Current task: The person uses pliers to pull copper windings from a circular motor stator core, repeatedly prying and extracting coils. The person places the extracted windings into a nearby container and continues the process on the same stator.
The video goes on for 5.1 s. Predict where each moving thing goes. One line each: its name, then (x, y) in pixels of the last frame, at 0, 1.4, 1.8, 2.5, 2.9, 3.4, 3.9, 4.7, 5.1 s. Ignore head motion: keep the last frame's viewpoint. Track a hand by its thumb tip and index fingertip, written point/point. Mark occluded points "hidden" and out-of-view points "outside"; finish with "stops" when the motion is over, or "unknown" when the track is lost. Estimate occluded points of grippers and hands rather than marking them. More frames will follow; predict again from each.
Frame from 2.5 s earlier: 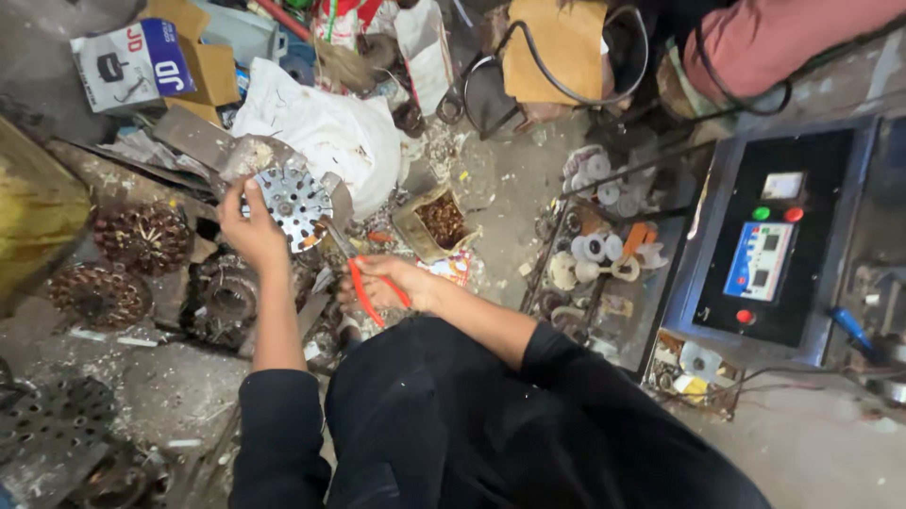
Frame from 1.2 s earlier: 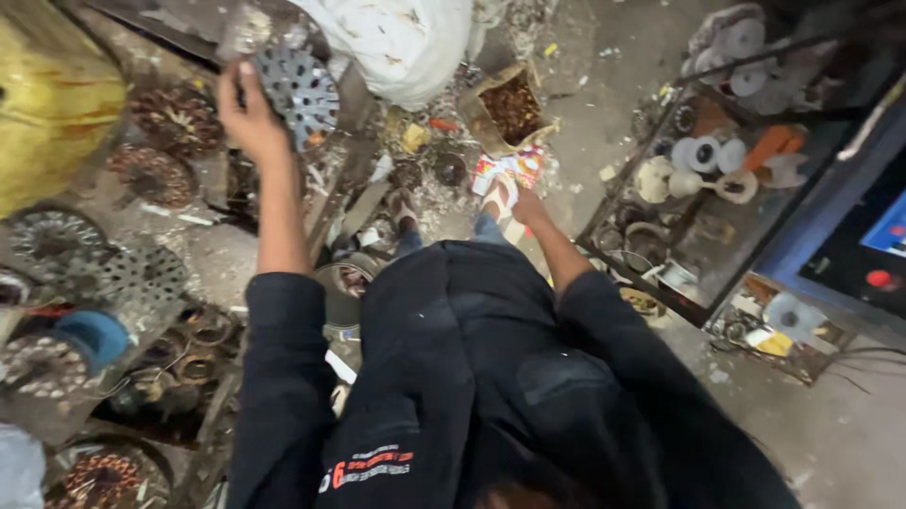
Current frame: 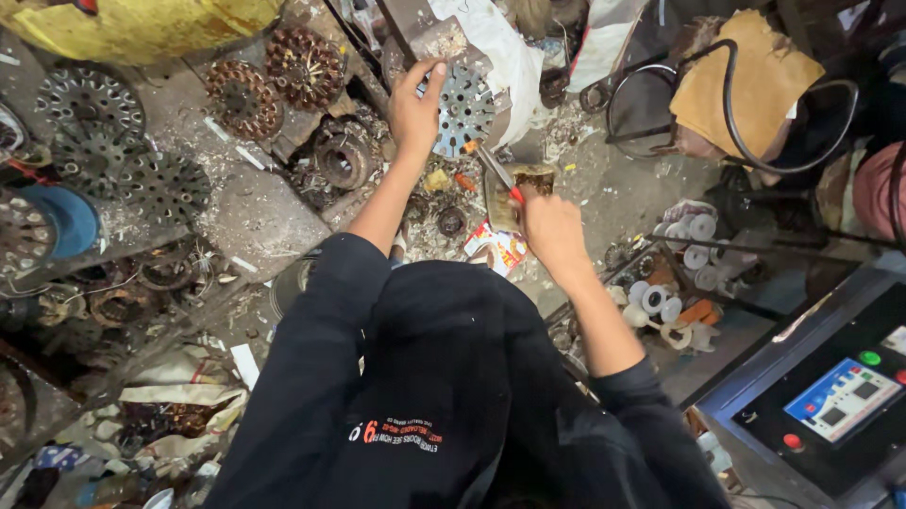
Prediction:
red-handled long-nose pliers: (503, 177) (537, 329) (551, 307) (510, 196) (481, 147) (493, 133) (491, 147) (543, 211) (520, 227)
bare grey stator core: (456, 109) (431, 112) (468, 84) (466, 98) (470, 94) (466, 93) (466, 98) (471, 95) (463, 134)
left hand: (444, 63)/(437, 54) (408, 75)/(394, 81) (448, 109)/(465, 99) (471, 97)/(466, 53) (466, 91)/(466, 52) (473, 88)/(469, 66) (470, 104)/(475, 79) (464, 76)/(460, 55) (453, 120)/(456, 99)
right hand: (518, 203)/(523, 199) (529, 317)/(528, 312) (553, 287)/(542, 291) (512, 192)/(500, 189) (483, 154)/(468, 153) (490, 139)/(481, 145) (485, 141)/(480, 149) (542, 205)/(533, 201) (517, 234)/(510, 231)

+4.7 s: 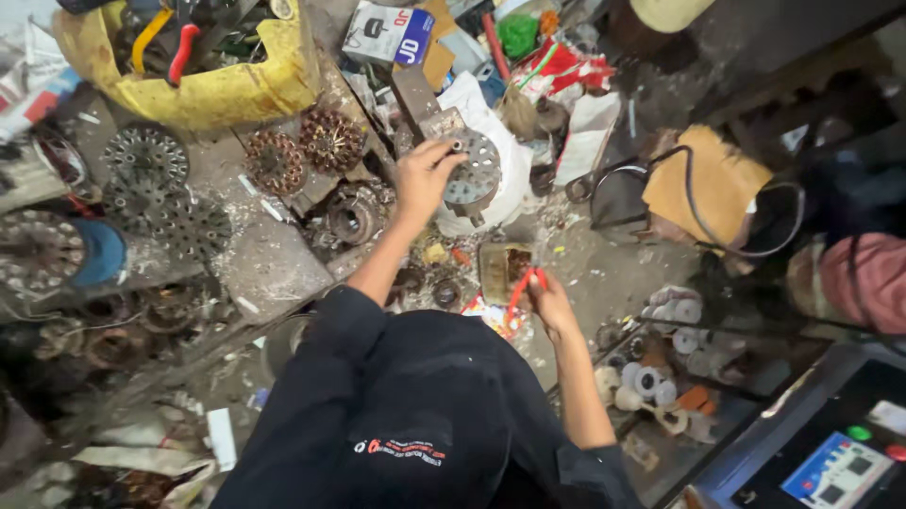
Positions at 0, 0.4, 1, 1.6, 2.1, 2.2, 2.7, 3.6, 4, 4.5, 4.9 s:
red-handled long-nose pliers: (529, 279) (508, 289) (460, 250) (465, 258) (570, 186) (508, 215) (521, 258) (578, 378) (582, 342) (543, 345) (503, 248)
bare grey stator core: (466, 167) (458, 193) (420, 212) (425, 215) (354, 218) (342, 229) (222, 242) (234, 245) stops
copper-wound stator: (275, 161) (275, 161) (275, 161) (275, 161) (275, 161) (275, 161) (275, 161) (262, 148) (462, 129) (448, 180) (452, 181)
left hand: (461, 155)/(458, 139) (450, 186)/(454, 170) (434, 214)/(438, 197) (436, 215)/(437, 198) (366, 207)/(356, 192) (354, 221)/(344, 206) (250, 253)/(239, 229) (255, 163)/(244, 170) (445, 149)/(442, 150) (424, 151)/(421, 141) (448, 140)/(443, 141)
right hand: (529, 272)/(521, 269) (505, 294)/(499, 292) (467, 268)/(472, 260) (467, 273)/(475, 264) (541, 213)/(545, 207) (510, 218)/(510, 214) (519, 264)/(514, 264) (573, 375)/(567, 371) (582, 347)/(575, 341) (539, 340)/(535, 337) (504, 256)/(510, 256)

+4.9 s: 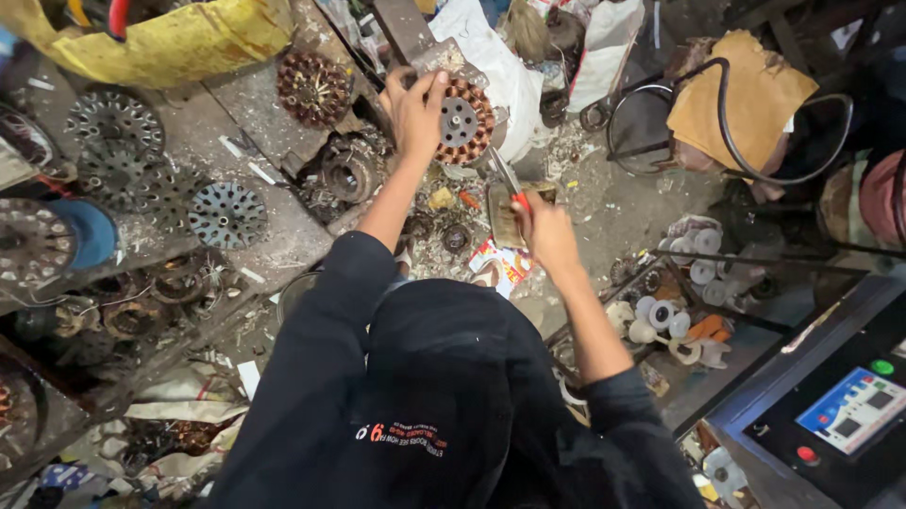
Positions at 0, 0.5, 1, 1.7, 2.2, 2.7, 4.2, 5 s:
red-handled long-nose pliers: (515, 195) (503, 187) (504, 242) (518, 235) (500, 201) (510, 252) (491, 237) (509, 228)
copper-wound stator: (454, 122) (458, 126) (434, 125) (441, 125) (458, 128) (435, 125) (439, 130) (445, 131)
left hand: (447, 74)/(441, 75) (447, 80)/(442, 80) (428, 78)/(418, 77) (444, 80)/(434, 72) (461, 80)/(454, 76) (443, 76)/(432, 74) (444, 81)/(432, 81) (456, 84)/(450, 82)
right hand: (516, 204)/(523, 204) (495, 199)/(490, 197) (508, 238)/(506, 220) (516, 239)/(519, 236) (487, 189)/(486, 194) (506, 265)/(513, 256) (494, 242)/(496, 227) (511, 235)/(518, 238)

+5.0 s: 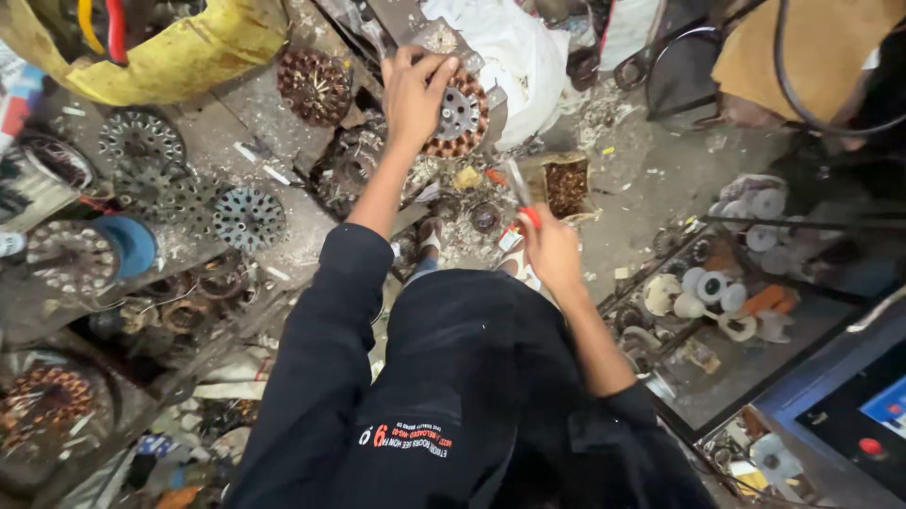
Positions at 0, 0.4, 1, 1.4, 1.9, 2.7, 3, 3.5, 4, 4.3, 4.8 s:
red-handled long-nose pliers: (525, 208) (502, 186) (569, 322) (536, 233) (501, 188) (567, 299) (510, 208) (493, 159) (507, 165) (499, 185) (521, 231)
copper-wound stator: (449, 113) (458, 116) (427, 113) (444, 114) (456, 116) (432, 111) (451, 109) (462, 113) (459, 117) (451, 110) (438, 112)
left hand: (453, 62)/(448, 60) (462, 63)/(456, 63) (420, 57)/(414, 60) (449, 61)/(438, 56) (458, 59)/(451, 61) (410, 57)/(397, 52) (454, 59)/(449, 52) (463, 66)/(458, 63) (455, 70)/(452, 67) (450, 60)/(446, 57) (436, 53)/(426, 60)
right hand: (527, 216)/(535, 217) (485, 178)/(483, 176) (553, 327)/(568, 320) (533, 231)/(540, 226) (491, 178)/(495, 172) (561, 280)/(561, 285) (511, 217)/(520, 213) (509, 181)/(519, 174) (524, 183)/(534, 183) (490, 185)/(489, 187) (521, 228)/(525, 219)

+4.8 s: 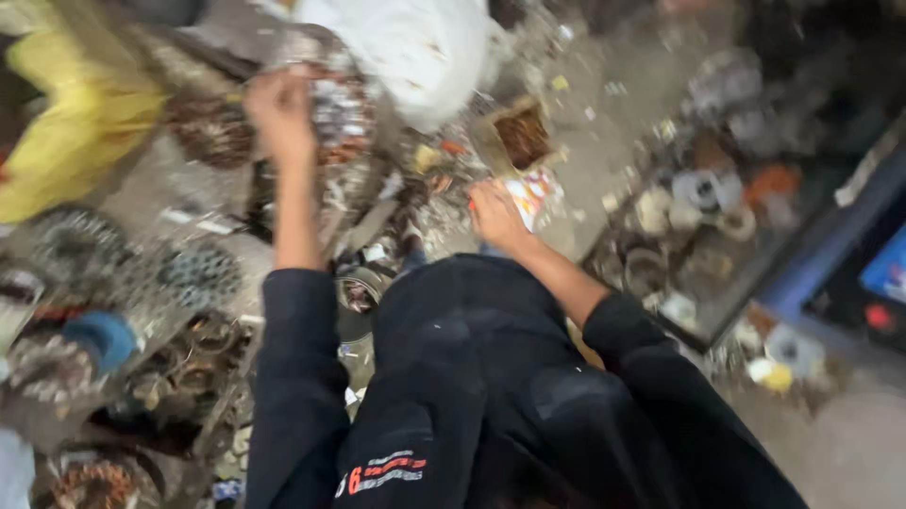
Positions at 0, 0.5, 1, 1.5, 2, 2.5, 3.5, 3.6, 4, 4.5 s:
red-handled long-nose pliers: (469, 202) (548, 239) (435, 155) (394, 159) (548, 265) (538, 214) (396, 139) (389, 141) (451, 172) (515, 205)
left hand: (302, 57)/(300, 66) (301, 76)/(284, 70) (325, 65)/(319, 58) (322, 64)/(312, 58) (284, 76)/(274, 71) (308, 56)/(298, 47) (308, 41)/(298, 43) (306, 45)/(300, 47) (283, 56)/(286, 58) (306, 50)/(295, 44)
right hand: (468, 198)/(468, 188) (533, 226)/(537, 226) (443, 165)/(450, 158) (401, 167)/(400, 154) (533, 257)/(543, 261) (530, 201)/(529, 207) (406, 140)/(409, 133) (410, 162)/(407, 151) (508, 231)/(518, 211) (504, 202)/(509, 193)

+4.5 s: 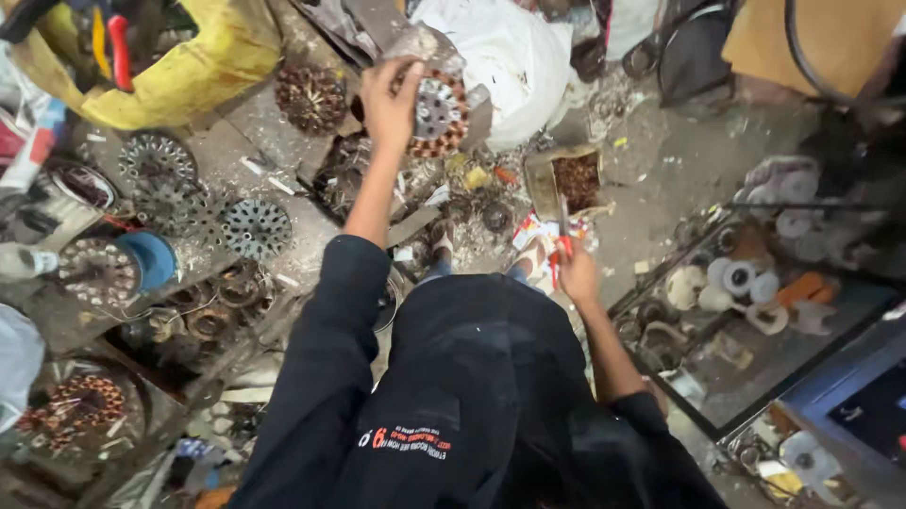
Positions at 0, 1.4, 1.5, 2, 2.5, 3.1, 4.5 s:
red-handled long-nose pliers: (563, 242) (586, 307) (590, 301) (504, 182) (472, 178) (582, 304) (491, 201)
copper-wound stator: (430, 113) (411, 122) (414, 121) (441, 116) (441, 118) (419, 122) (432, 120)
left hand: (426, 52)/(416, 45) (396, 61)/(394, 65) (399, 67)/(400, 72) (437, 64)/(430, 55) (436, 59)/(428, 54) (410, 64)/(404, 61) (430, 52)/(418, 52)
right hand: (554, 237)/(560, 230) (578, 295)/(579, 296) (582, 288)/(583, 291) (513, 197)/(521, 194) (472, 180)/(468, 178) (562, 300)/(571, 285) (494, 200)/(494, 182)

